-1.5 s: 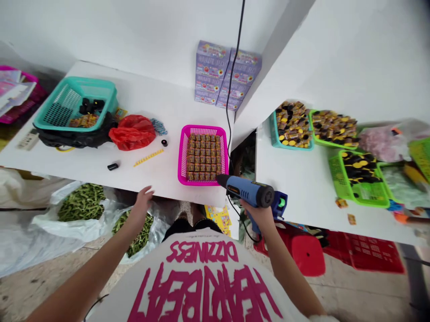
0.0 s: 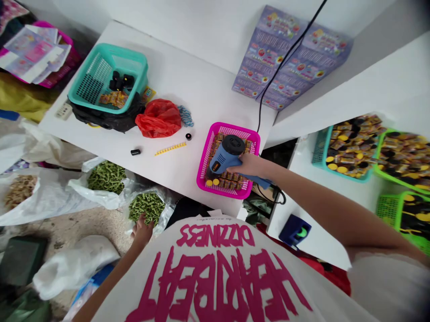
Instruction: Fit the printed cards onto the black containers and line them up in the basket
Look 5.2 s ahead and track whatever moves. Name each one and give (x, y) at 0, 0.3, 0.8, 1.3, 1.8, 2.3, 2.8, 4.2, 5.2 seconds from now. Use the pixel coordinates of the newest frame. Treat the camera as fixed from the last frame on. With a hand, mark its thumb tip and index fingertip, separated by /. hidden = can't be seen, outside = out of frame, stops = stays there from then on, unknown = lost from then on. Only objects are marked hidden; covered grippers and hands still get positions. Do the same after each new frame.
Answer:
blue heat gun: (226, 157) (225, 150) (280, 157) (289, 189) (245, 164) (247, 159) (321, 175) (270, 184) (249, 156)
left hand: (155, 218)/(148, 213) (153, 213)/(147, 210) (201, 187)/(205, 181) (219, 199)/(224, 194) (179, 195)/(181, 193) (180, 189)/(179, 190) (239, 191)/(244, 185) (186, 185)/(191, 185) (180, 189)/(186, 183)
right hand: (228, 169)/(233, 166) (228, 164)/(234, 158) (273, 174)/(281, 179) (278, 200)/(284, 212) (240, 177)/(245, 181) (245, 174)/(255, 175) (303, 189)/(306, 198) (269, 199)/(276, 207) unknown

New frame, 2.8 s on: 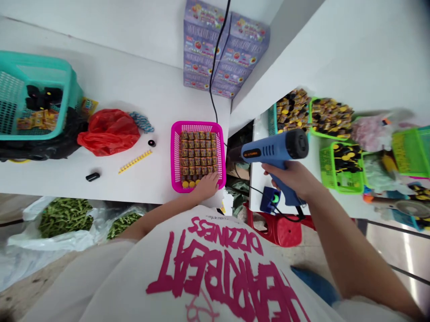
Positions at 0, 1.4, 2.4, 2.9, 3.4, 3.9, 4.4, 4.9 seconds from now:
blue heat gun: (272, 150) (238, 169) (213, 149) (201, 140) (219, 137) (262, 149) (215, 144) (218, 141)
left hand: (216, 183)/(219, 176) (161, 195)/(167, 193) (156, 201)/(161, 193) (144, 198)/(148, 189) (169, 177)/(173, 171) (210, 188)/(209, 183) (170, 195)/(174, 186) (169, 181)/(172, 171)
right hand: (262, 166)/(267, 173) (239, 183)/(247, 188) unknown

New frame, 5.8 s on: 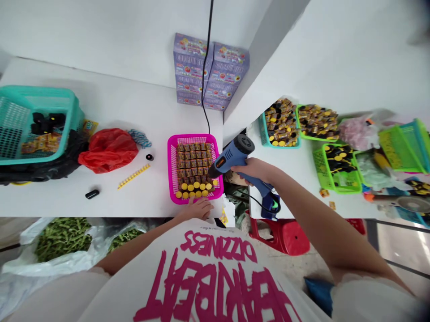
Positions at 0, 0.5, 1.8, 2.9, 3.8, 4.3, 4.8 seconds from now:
blue heat gun: (232, 156) (212, 150) (188, 148) (260, 156) (216, 154) (261, 148) (258, 147)
left hand: (208, 209)/(212, 207) (176, 199)/(182, 194) (137, 205)/(138, 196) (208, 186)/(207, 179) (140, 197)/(142, 186) (207, 168)/(206, 164) (212, 194)/(214, 192)
right hand: (230, 169)/(238, 172) (212, 162)/(218, 166) (190, 162)/(195, 161) (250, 167)/(253, 175) (216, 165)/(223, 167) (254, 162)/(260, 169) (251, 161)/(257, 167)

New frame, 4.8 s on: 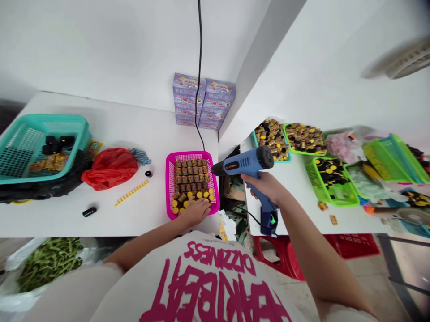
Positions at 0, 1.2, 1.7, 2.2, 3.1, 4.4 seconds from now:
blue heat gun: (246, 163) (218, 153) (186, 160) (205, 157) (243, 151) (219, 173)
left hand: (208, 209)/(210, 207) (190, 188)/(188, 181) (151, 223)/(157, 219) (141, 214)/(147, 209) (201, 183)/(198, 177) (154, 178)/(158, 171)
right hand: (241, 176)/(247, 181) (216, 167)/(224, 169) (186, 172)/(192, 173) unknown

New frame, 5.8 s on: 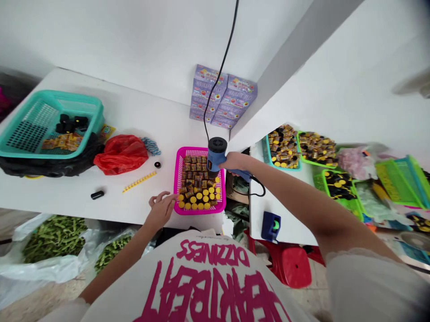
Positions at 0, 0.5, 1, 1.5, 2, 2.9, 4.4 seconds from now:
blue heat gun: (216, 156) (228, 152) (249, 154) (203, 150) (210, 161) (242, 154) (250, 153)
left hand: (173, 200)/(178, 195) (183, 177)/(187, 173) (198, 182)/(198, 180) (157, 196)/(160, 187) (146, 180)/(147, 172) unknown
right hand: (220, 169)/(227, 170) (228, 165)/(237, 166) (245, 166)/(251, 172) (203, 161)/(207, 166) (213, 172)/(217, 173) (237, 166)/(240, 172) (246, 163)/(251, 170)

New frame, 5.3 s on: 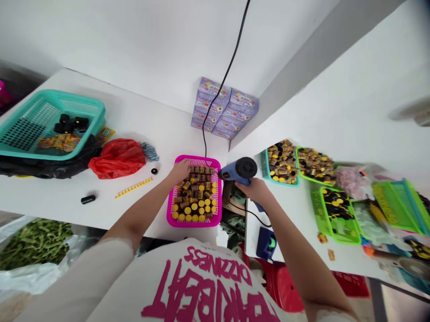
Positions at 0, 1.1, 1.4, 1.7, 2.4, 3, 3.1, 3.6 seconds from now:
blue heat gun: (238, 172) (204, 159) (214, 165) (240, 168) (239, 163) (222, 161) (223, 164) (243, 169)
left hand: (192, 168)/(191, 161) (145, 207)/(148, 200) (147, 198)/(150, 190) (179, 171)/(179, 165) (201, 202)/(203, 194) (156, 195)/(158, 187) (151, 189)/(152, 182) (196, 171)/(195, 166)
right hand: (237, 183)/(242, 187) (202, 169)/(207, 173) (212, 176)/(218, 180) (235, 179)/(239, 185) (235, 173)/(238, 180) (218, 172)/(223, 176) (220, 175)/(224, 179) (238, 180)/(241, 188)

